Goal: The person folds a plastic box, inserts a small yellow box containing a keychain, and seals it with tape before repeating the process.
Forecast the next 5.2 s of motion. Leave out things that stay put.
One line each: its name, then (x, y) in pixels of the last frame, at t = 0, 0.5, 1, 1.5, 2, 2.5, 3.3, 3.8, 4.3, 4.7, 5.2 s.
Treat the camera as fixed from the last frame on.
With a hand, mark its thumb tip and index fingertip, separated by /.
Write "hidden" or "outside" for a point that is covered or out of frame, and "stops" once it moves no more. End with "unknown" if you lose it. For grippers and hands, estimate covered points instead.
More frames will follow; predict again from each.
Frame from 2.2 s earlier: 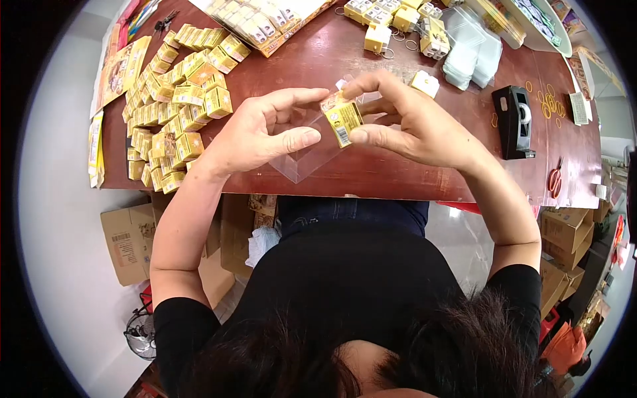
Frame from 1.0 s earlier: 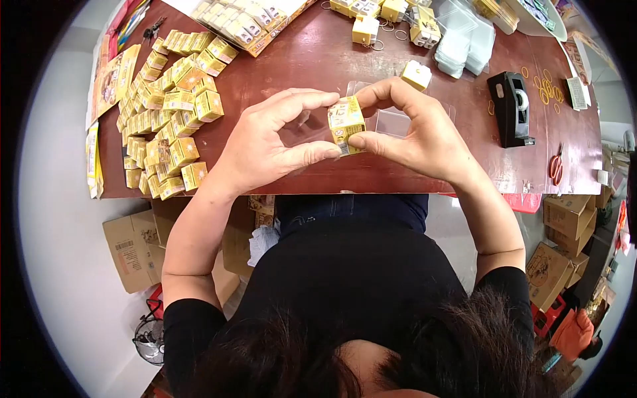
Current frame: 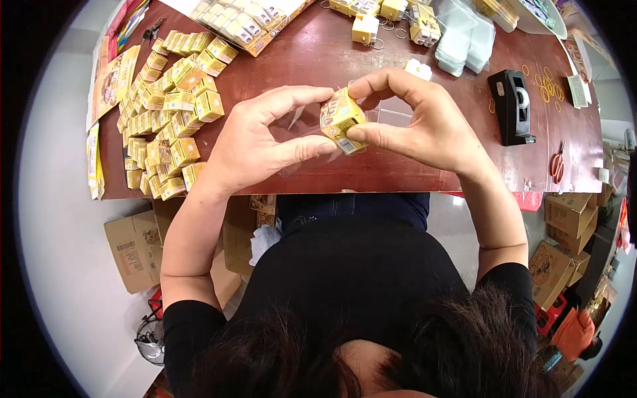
clear plastic box: (314, 134) (325, 130) (324, 147) (327, 125) (328, 99) (349, 98) (367, 111) (368, 110) (368, 112) (372, 195) (373, 213)
small yellow carton: (343, 121) (356, 116) (340, 133) (322, 130) (328, 102) (348, 106) (366, 129) (365, 135) (365, 137) (370, 214) (369, 227)
yellow keypad keychain: (418, 70) (418, 70) (418, 70) (416, 70) (412, 56) (356, 71) (367, 95) (371, 97) (370, 103) (375, 193) (379, 210)
left hand: (330, 148)/(330, 96) (335, 138)/(335, 91) (332, 142)/(334, 109) (316, 106)/(319, 88) (329, 115)/(316, 73) (337, 125)/(314, 70) (349, 131)/(330, 60) (352, 122)/(331, 54) (351, 121)/(331, 53) (356, 204)/(364, 177) (366, 204)/(366, 193)
right hand: (357, 133)/(359, 94) (365, 123)/(368, 89) (359, 137)/(344, 116) (412, 84)/(427, 57) (427, 66)/(424, 51) (374, 96)/(380, 38) (384, 111)/(375, 47) (415, 95)/(424, 27) (387, 77)/outside (380, 203)/(387, 170) (386, 209)/(395, 191)

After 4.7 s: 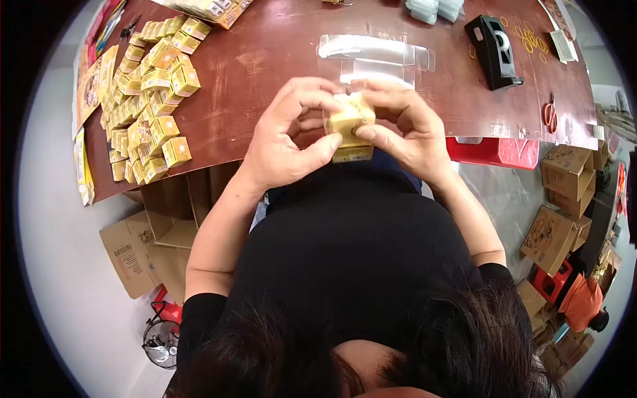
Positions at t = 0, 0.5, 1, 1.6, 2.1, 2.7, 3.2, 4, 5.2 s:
clear plastic box: (350, 127) (357, 155) (364, 152) (446, 60) (455, 52) (458, 50) (448, 50) (453, 50) outside
small yellow carton: (351, 149) (354, 171) (362, 168) (448, 72) (458, 63) (458, 57) (449, 58) (458, 63) outside
yellow keypad keychain: (350, 116) (360, 145) (368, 144) (458, 52) (465, 47) (468, 46) (457, 46) (462, 45) outside
left hand: (334, 141)/(338, 108) (348, 146)/(346, 133) (353, 136)/(351, 128) (434, 65)/(445, 54) (443, 63)/(459, 56) (445, 63)/(460, 42) (445, 64)/(458, 53) (445, 68)/(455, 56) outside
right hand: (361, 136)/(364, 100) (370, 150)/(378, 129) (374, 136)/(373, 129) (517, 78)/(524, 77) (523, 82)/(518, 82) (470, 77)/(475, 54) (451, 71)/(460, 62) (526, 83)/(522, 82) (413, 10)/outside

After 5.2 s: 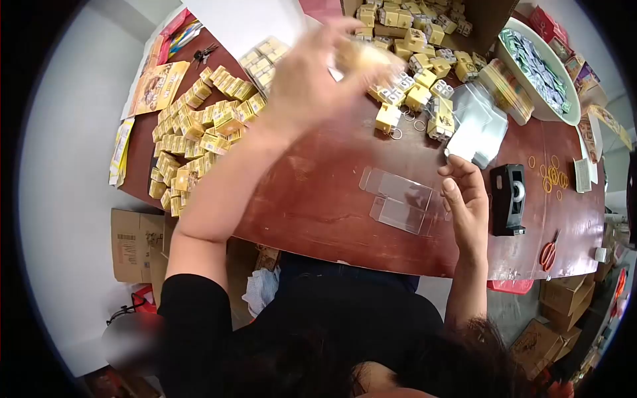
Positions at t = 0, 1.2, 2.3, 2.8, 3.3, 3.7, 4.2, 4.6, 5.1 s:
clear plastic box: (363, 60) (316, 83) hidden hidden hidden hidden hidden hidden hidden
clear plastic box: (402, 200) (402, 200) (378, 212) (321, 257) (321, 265) (324, 269) (330, 268) (304, 263) (244, 202)
small yellow carton: (242, 158) (242, 158) (242, 158) (242, 158) (242, 158) (242, 158) (242, 158) (242, 158) (275, 135)
left hand: (377, 71)/(358, 28) (347, 126)/(331, 83) (378, 217)/(369, 171) (336, 274)/(319, 208) (319, 262)/(322, 242) (318, 250)/(322, 237) (329, 254)/(330, 237) (302, 257)/(295, 252) (210, 219)/(221, 196)
right hand: (442, 182)/(450, 158) (343, 82)/(346, 49) (389, 199)/(390, 197) (326, 260)/(333, 222) (331, 262)/(330, 246) (326, 254)/(330, 246) (343, 250)/(341, 243) (298, 219)/(290, 187) (272, 157)/(280, 122)

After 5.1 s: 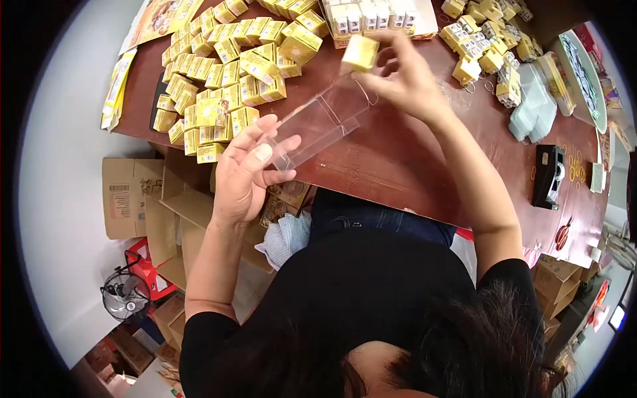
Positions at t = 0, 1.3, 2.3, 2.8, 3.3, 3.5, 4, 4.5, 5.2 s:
clear plastic box: (314, 127) (384, 133) (404, 122) (433, 168) (446, 168) (440, 166) (444, 190) (459, 187) (432, 242)
small yellow carton: (359, 55) (404, 127) (389, 130) (423, 174) (436, 172) (430, 170) (436, 191) (448, 207) (423, 249)
yellow keypad keychain: (467, 71) (467, 71) (486, 77) (479, 154) (505, 162) (536, 144) (495, 197) (465, 181) (439, 236)
left hand: (266, 147)/(275, 119) (362, 143)/(362, 107) (392, 136)/(387, 101) (416, 189)/(420, 139) (431, 194)/(435, 141) (426, 192)/(428, 140) (431, 216)/(441, 156) (439, 218)/(448, 137) (434, 230)/(435, 216)
right hand: (357, 78)/(369, 41) (426, 164)/(434, 120) (483, 82)/(476, 55) (483, 154)/(485, 121) (517, 178)/(522, 139) (512, 188)/(520, 147) (502, 192)/(498, 163) (465, 215)/(500, 163) (440, 238)/(445, 227)

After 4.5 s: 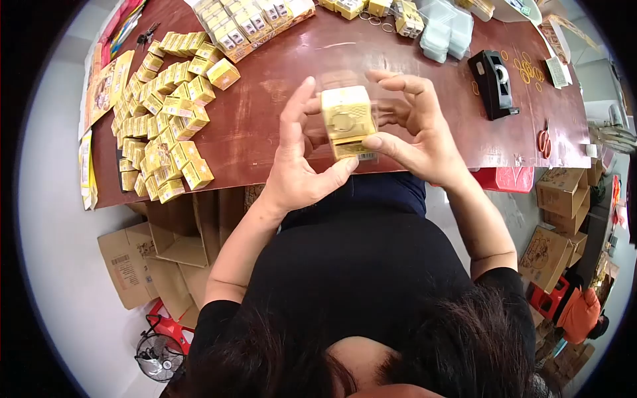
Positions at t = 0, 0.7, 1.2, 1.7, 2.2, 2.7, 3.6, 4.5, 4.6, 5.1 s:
clear plastic box: (349, 121) (372, 192) (380, 190) (458, 102) (462, 99) (461, 98) (453, 93) (455, 74) (450, 74) outside
small yellow carton: (353, 147) (370, 203) (378, 203) (459, 115) (464, 110) (461, 105) (457, 106) (463, 90) (461, 90) outside
yellow keypad keychain: (347, 111) (375, 183) (386, 184) (459, 97) (463, 93) (462, 94) (454, 88) (447, 61) (442, 61) outside
left hand: (351, 162)/(314, 83) (367, 178)/(363, 165) (379, 178)/(374, 170) (452, 109)/(451, 100) (453, 108)/(470, 104) (447, 109)/(467, 92) (444, 112)/(462, 97) (458, 79)/(439, 43) (448, 76)/(432, 42) outside
right hand: (368, 145)/(384, 78) (379, 185)/(379, 172) (392, 181)/(389, 172) (517, 108)/(511, 108) (505, 119)/(504, 119) (474, 115)/(481, 90) (508, 100)/(500, 99) (470, 99)/(467, 80) (464, 98)/(459, 80) (422, 26)/(416, 17)

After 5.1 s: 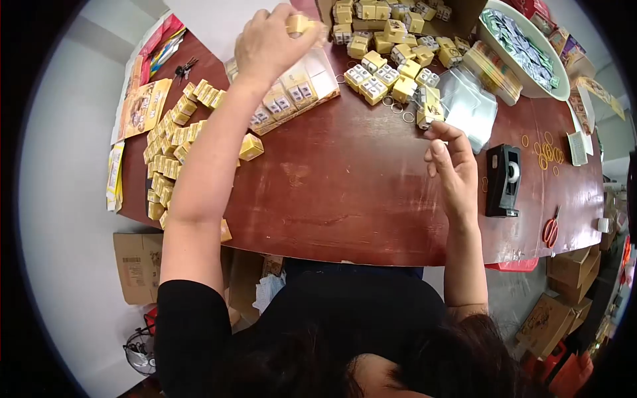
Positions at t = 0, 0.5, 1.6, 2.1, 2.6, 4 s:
clear plastic box: hidden hidden (354, 219) (330, 213) (335, 190) (332, 274)
clear plastic box: hidden hidden (373, 198) (373, 195) (395, 189) (395, 189)
left hand: (315, 30)/(292, 16) (336, 46)/(296, 48) (336, 208)/(340, 198) (294, 215)/(354, 215) (347, 216)/(304, 171) (321, 253)/(334, 245)
right hand: (433, 143)/(432, 124) (412, 130)/(445, 88) (364, 198)/(385, 158) (341, 228)/(339, 184) (335, 200)/(342, 171) (344, 269)/(340, 250)

